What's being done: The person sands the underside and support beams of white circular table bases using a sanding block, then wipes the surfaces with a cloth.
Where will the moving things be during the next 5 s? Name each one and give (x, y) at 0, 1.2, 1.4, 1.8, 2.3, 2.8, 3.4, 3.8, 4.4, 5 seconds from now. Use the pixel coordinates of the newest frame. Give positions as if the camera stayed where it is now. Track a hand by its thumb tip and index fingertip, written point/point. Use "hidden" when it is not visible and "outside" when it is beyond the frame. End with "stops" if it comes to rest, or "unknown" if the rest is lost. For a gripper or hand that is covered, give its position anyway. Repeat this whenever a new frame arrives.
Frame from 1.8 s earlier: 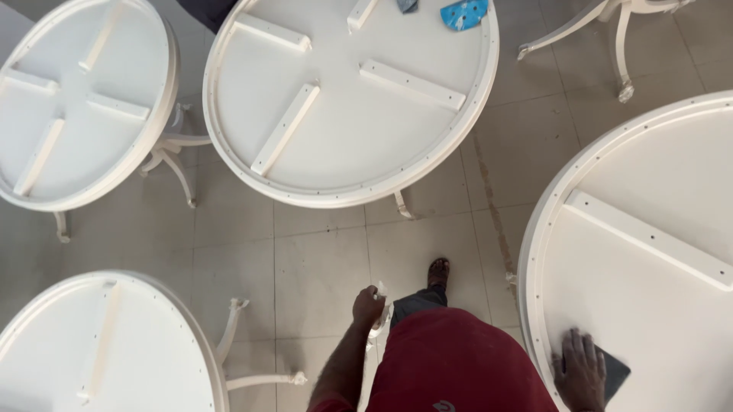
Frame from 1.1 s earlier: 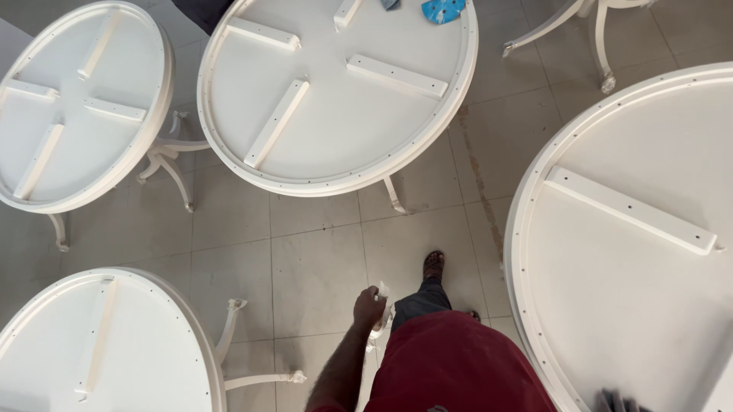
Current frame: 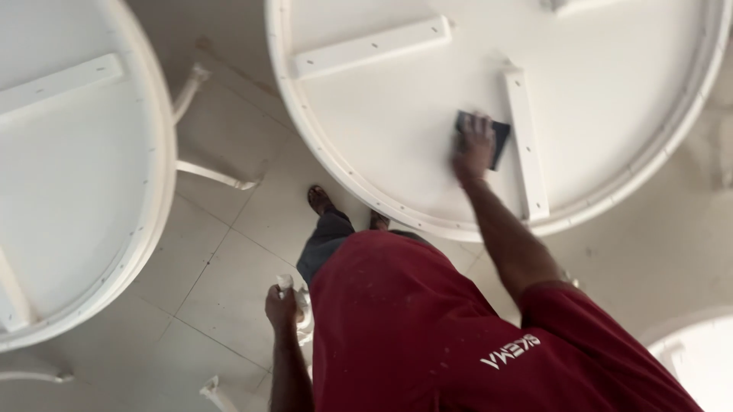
dark gray sanding pad: (486, 140) (444, 84) (352, 106) (490, 76) (499, 129) (494, 102) (357, 83) (464, 184) (456, 184) (366, 107)
white cloth rag: (298, 307) (233, 192) (238, 200) (245, 216) (274, 246) (278, 267) (273, 250) (287, 255) (385, 303) (419, 354)
left hand: (291, 285)/(286, 287) (230, 174)/(228, 173) (237, 179)/(234, 178) (242, 193)/(238, 191) (276, 225)/(269, 224) (275, 244)/(269, 242) (267, 227)/(263, 229) (276, 238)/(273, 237) (374, 290)/(367, 289) (402, 342)/(399, 343)
right hand: (451, 138)/(458, 115) (416, 66)/(436, 45) (340, 115)/(334, 88) (457, 74)/(468, 46) (461, 137)/(462, 115) (459, 101)/(463, 77) (343, 110)/(321, 85) (455, 221)/(429, 205) (458, 207)/(429, 203) (364, 135)/(337, 124)

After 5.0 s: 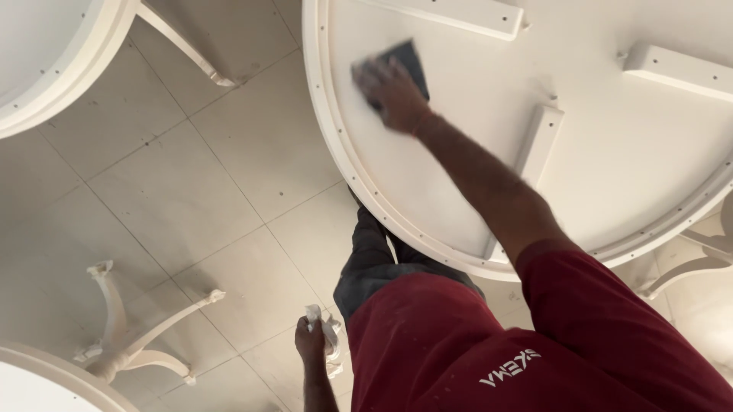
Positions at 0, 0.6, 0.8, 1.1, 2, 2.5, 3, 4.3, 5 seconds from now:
dark gray sanding pad: (395, 76) (469, 212) (499, 130) (474, 223) (526, 108) (515, 210) (522, 228) (572, 116) (538, 243)
white cloth rag: (328, 335) (332, 296) (366, 294) (444, 273) (465, 286) (458, 285) (459, 288) (464, 291) (426, 271)
left hand: (317, 318)/(313, 317) (322, 284)/(318, 281) (356, 281)/(351, 277) (447, 273)/(428, 252) (460, 280)/(451, 249) (457, 279)/(450, 252) (461, 284)/(453, 255) (460, 282)/(449, 252) (427, 275)/(414, 244)
right hand: (379, 105)/(355, 78) (478, 232)/(442, 236) (485, 162)/(466, 145) (482, 241)/(453, 244) (531, 143)/(517, 146) (506, 242)/(492, 242) (505, 265)/(490, 261) (527, 138)/(526, 119) (495, 256)/(497, 241)

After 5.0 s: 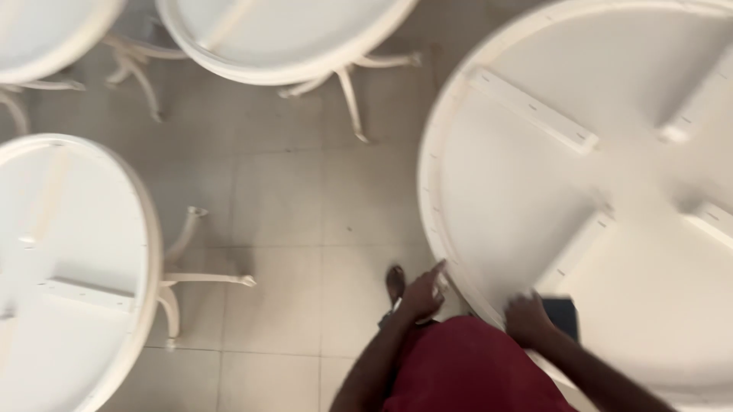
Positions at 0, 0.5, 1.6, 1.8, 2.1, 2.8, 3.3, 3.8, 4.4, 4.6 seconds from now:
dark gray sanding pad: (554, 317) (506, 281) (557, 218) (539, 233) (490, 259) (472, 238) (464, 262) (472, 254) (469, 245) (469, 248)
white cloth rag: (439, 286) (364, 251) (427, 155) (427, 158) (418, 157) (413, 156) (404, 141) (416, 138) stops
left hand: (438, 290)/(439, 256) (366, 249)/(366, 230) (424, 158)/(437, 143) (423, 159)/(437, 149) (414, 159)/(431, 150) (404, 159)/(424, 155) (406, 145)/(422, 145) (413, 139)/(428, 139) stops
right hand: (507, 311)/(514, 301) (505, 246)/(513, 250) (559, 180)/(588, 189) (538, 198)/(565, 215) (512, 212)/(538, 231) (490, 221)/(516, 239) (474, 264)/(482, 271) (494, 262)/(492, 276) (488, 256)/(490, 274) (488, 260)/(492, 283)

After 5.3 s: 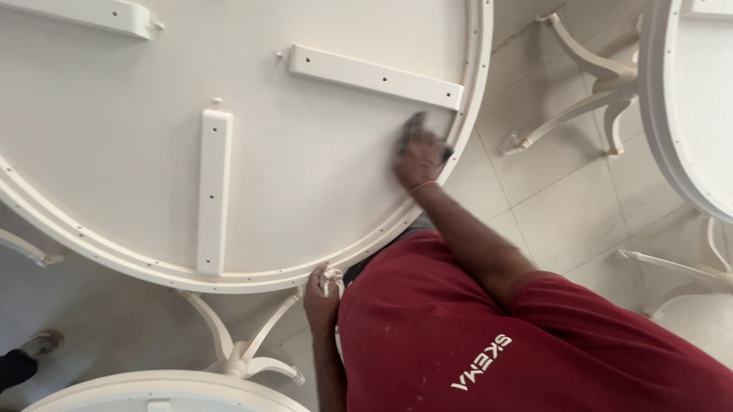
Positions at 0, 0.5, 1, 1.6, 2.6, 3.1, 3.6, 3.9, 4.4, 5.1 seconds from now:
dark gray sanding pad: (424, 145) (307, 109) (415, 153) (299, 95) (422, 149) (419, 132) (438, 34) (427, 40) (404, 22) (437, 78)
white cloth rag: (330, 279) (330, 281) (331, 283) (363, 277) (455, 255) (519, 404) (461, 99) (475, 100) (529, 126) (543, 110)
left hand: (330, 282)/(322, 266) (329, 278)/(321, 265) (330, 280)/(321, 266) (359, 265)/(324, 261) (452, 255)/(427, 269) (522, 409)/outside (471, 102)/(438, 123) (489, 92)/(451, 116) (494, 95)/(459, 102) (512, 77)/(483, 84)
right hand: (396, 147)/(413, 119) (289, 122)/(273, 84) (382, 166)/(375, 131) (267, 117)/(248, 85) (438, 175)/(414, 184) (422, 138)/(399, 150) (462, 40)/(440, 73) (451, 50)/(438, 80) (429, 46)/(407, 69) (479, 78)/(462, 107)

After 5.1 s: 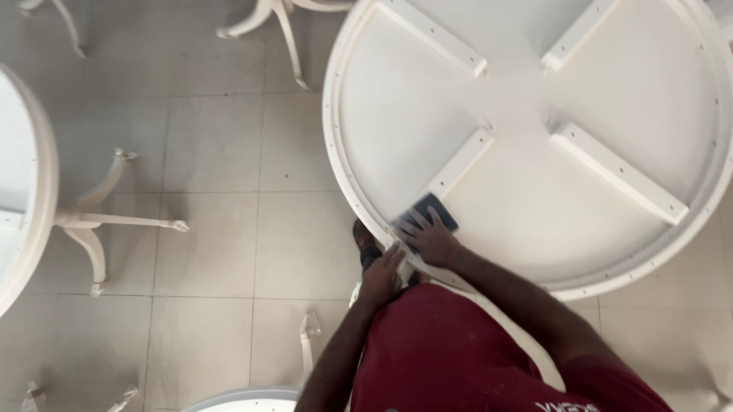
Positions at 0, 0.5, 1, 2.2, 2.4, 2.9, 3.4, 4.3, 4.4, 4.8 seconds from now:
dark gray sanding pad: (426, 222) (438, 228) (414, 218) (429, 223) (464, 182) (481, 168) (489, 139) (491, 159) (491, 154) (498, 157)
white cloth rag: (360, 291) (383, 265) (384, 262) (377, 245) (376, 248) (366, 238) (377, 213) (380, 207) stops
left hand: (396, 280)/(404, 254) (385, 277)/(385, 257) (385, 267)/(385, 249) (397, 267)/(400, 236) (398, 265)/(399, 237) (402, 236)/(408, 204) (427, 218)/(417, 182) (430, 213)/(422, 178) stops
right hand: (410, 253)/(397, 232) (421, 254)/(407, 239) (400, 243)/(382, 224) (413, 235)/(406, 214) (442, 195)/(439, 172) (454, 171)/(461, 144) (482, 135)/(485, 127) (463, 162)/(470, 142) (464, 157)/(471, 137) (468, 154)/(481, 131)

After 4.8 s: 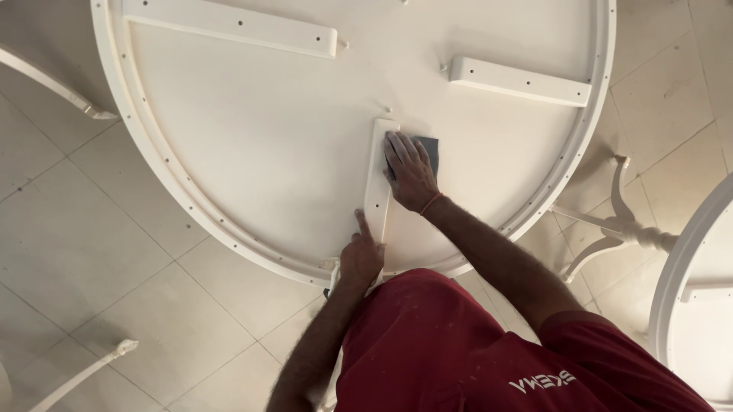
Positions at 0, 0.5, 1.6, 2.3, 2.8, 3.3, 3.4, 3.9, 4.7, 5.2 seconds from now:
dark gray sanding pad: (418, 158) (411, 143) (434, 108) (429, 171) (432, 130) (413, 147) (400, 138) (385, 204) (394, 221) (394, 240)
white cloth rag: (333, 274) (331, 273) (337, 271) (344, 275) (346, 277) (332, 282) (331, 287) (355, 306) stops
left hand: (386, 246)/(354, 211) (385, 245)/(354, 210) (387, 244)/(356, 206) (388, 227)/(351, 208) (389, 228)/(352, 209) (377, 248)/(351, 220) (370, 264)/(350, 235) (362, 283)/(352, 259) (363, 285)/(357, 263) (363, 284)/(358, 264)
right hand: (385, 168)/(385, 138) (401, 145)/(399, 122) (416, 123)/(407, 95) (419, 197)/(402, 172) (416, 158)/(404, 129) (403, 132)/(403, 127) (397, 118)/(390, 126) (390, 179)/(382, 183) (391, 205)/(387, 213) (391, 226)/(385, 236)

